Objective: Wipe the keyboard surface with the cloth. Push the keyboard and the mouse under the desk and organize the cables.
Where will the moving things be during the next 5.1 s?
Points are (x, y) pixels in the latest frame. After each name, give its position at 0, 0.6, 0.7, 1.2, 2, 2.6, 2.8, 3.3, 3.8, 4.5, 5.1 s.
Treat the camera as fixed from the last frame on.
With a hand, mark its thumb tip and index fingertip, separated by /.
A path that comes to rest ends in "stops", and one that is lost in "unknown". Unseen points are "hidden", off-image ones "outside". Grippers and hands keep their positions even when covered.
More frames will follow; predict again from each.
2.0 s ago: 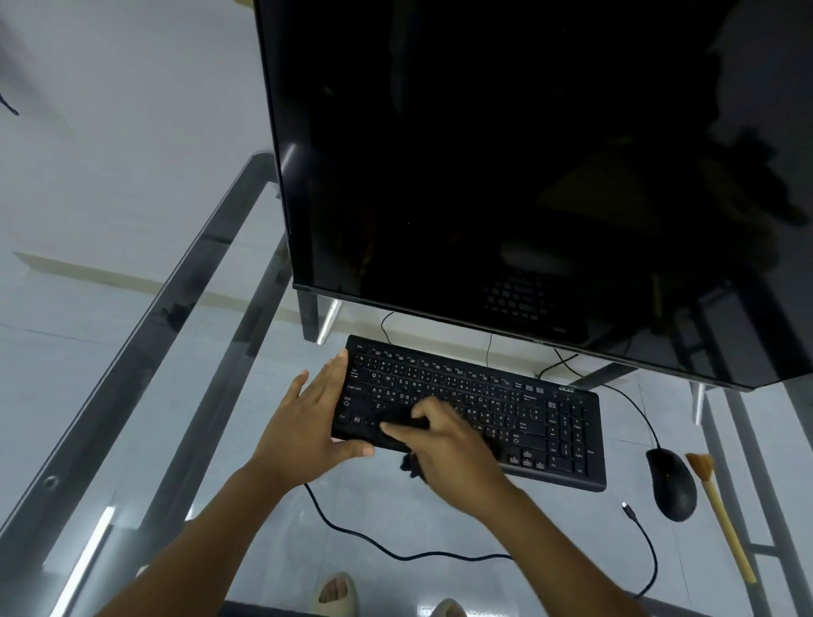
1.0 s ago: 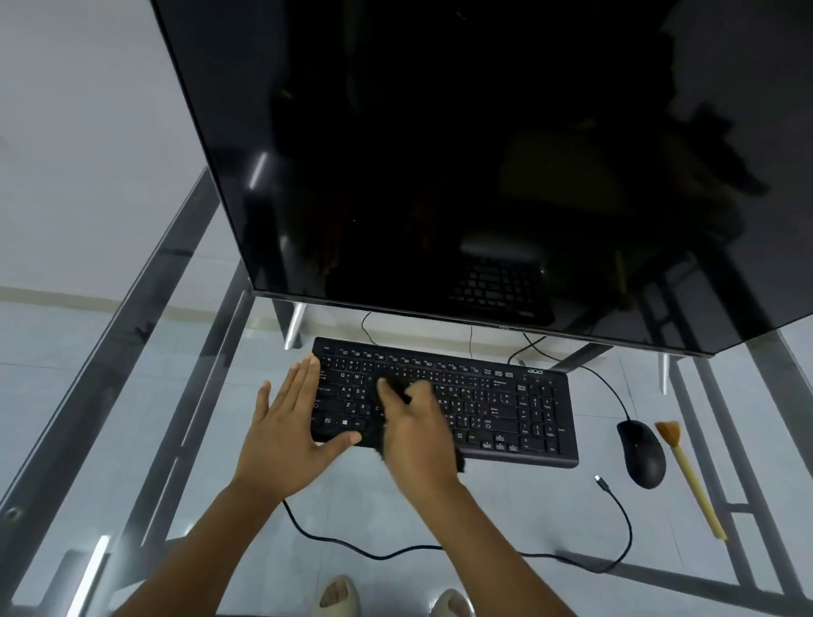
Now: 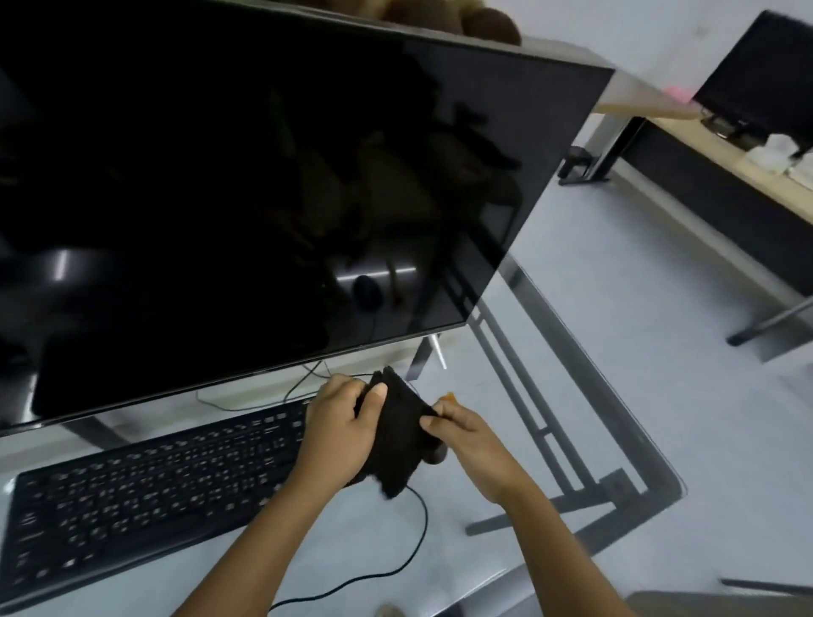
black cleaning cloth: (399, 430) (520, 425) (518, 422) (509, 421) stops
black keyboard: (171, 490) (171, 490) (171, 490) (171, 490) (214, 477) (213, 472) (208, 449) (193, 422) (185, 425) (193, 426) (193, 426)
black wired mouse: (434, 452) (434, 452) (434, 452) (434, 452) (434, 452) (434, 452) (434, 452) (434, 452) (434, 452) (419, 418) (413, 368)
left hand: (379, 381)/(375, 402) (502, 386)/(485, 388) (504, 386)/(485, 369) (505, 413)/(485, 387) (72, 546)/(2, 547) (30, 555)/(34, 552) (33, 523)/(37, 524) (34, 475)/(31, 480) (47, 487)/(16, 500) (334, 439)/(323, 411) (337, 439)/(326, 403)
right hand: (418, 421)/(434, 436) (527, 386)/(533, 381) (533, 386)/(540, 379) (533, 409)/(538, 385) (329, 466)/(351, 430) (339, 453)/(352, 441) (331, 431)/(343, 416) (312, 398)/(326, 384) (313, 400)/(330, 379) (412, 435)/(419, 402) (406, 376)/(416, 354)

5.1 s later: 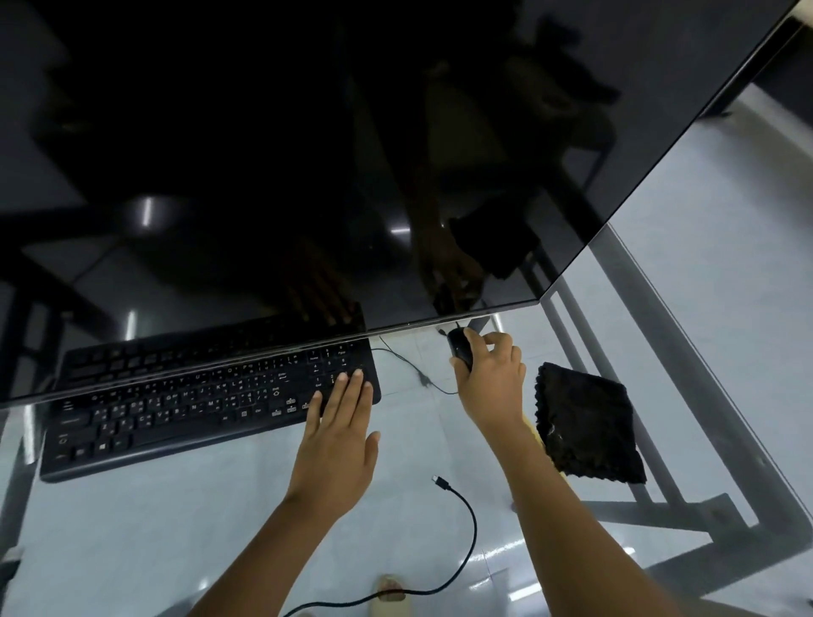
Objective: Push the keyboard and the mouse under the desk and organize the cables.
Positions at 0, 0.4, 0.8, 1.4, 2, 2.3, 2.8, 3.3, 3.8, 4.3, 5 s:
black USB cable: (362, 600) (362, 600) (362, 600) outside hidden hidden hidden hidden hidden hidden hidden
left hand: (372, 433)/(362, 389) (322, 445)/(319, 397) (80, 586)/(75, 551) outside outside unknown
right hand: (455, 362)/(470, 337) (407, 387)/(420, 352) (157, 504)/(159, 460) outside/(13, 586) outside unknown

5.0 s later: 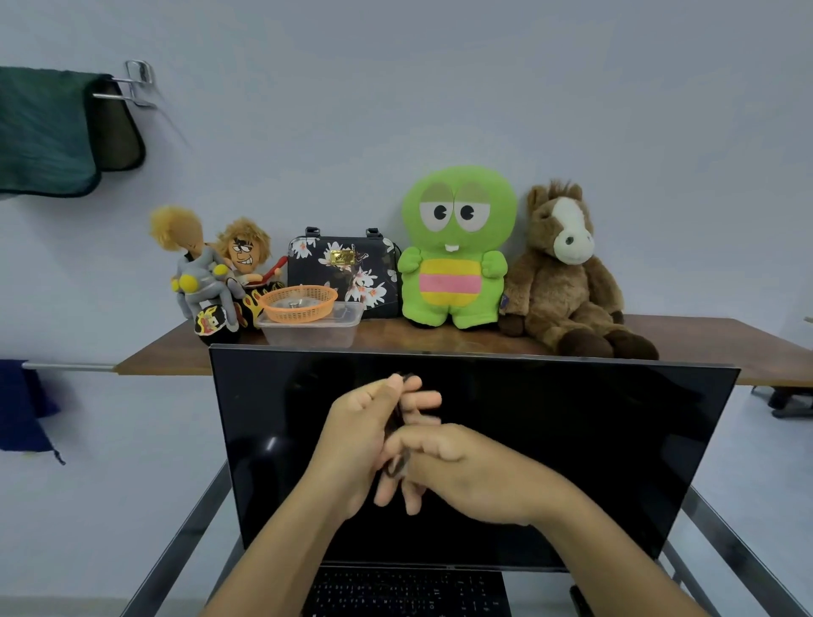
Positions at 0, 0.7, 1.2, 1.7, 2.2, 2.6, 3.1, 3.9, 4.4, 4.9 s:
black USB cable: (399, 439) (422, 427) (426, 445) (484, 510) (550, 609) outside (543, 593) stops
left hand: (398, 377)/(422, 383) (414, 381)/(419, 432) (404, 393)/(422, 437) (476, 483)/(490, 497) (532, 589)/(519, 565) outside/(541, 612) outside/(524, 611) outside outside outside
right hand: (400, 462)/(386, 478) (421, 394)/(419, 411) (429, 430)/(417, 437) (501, 480)/(484, 477) (577, 612)/outside outside outside outside outside outside

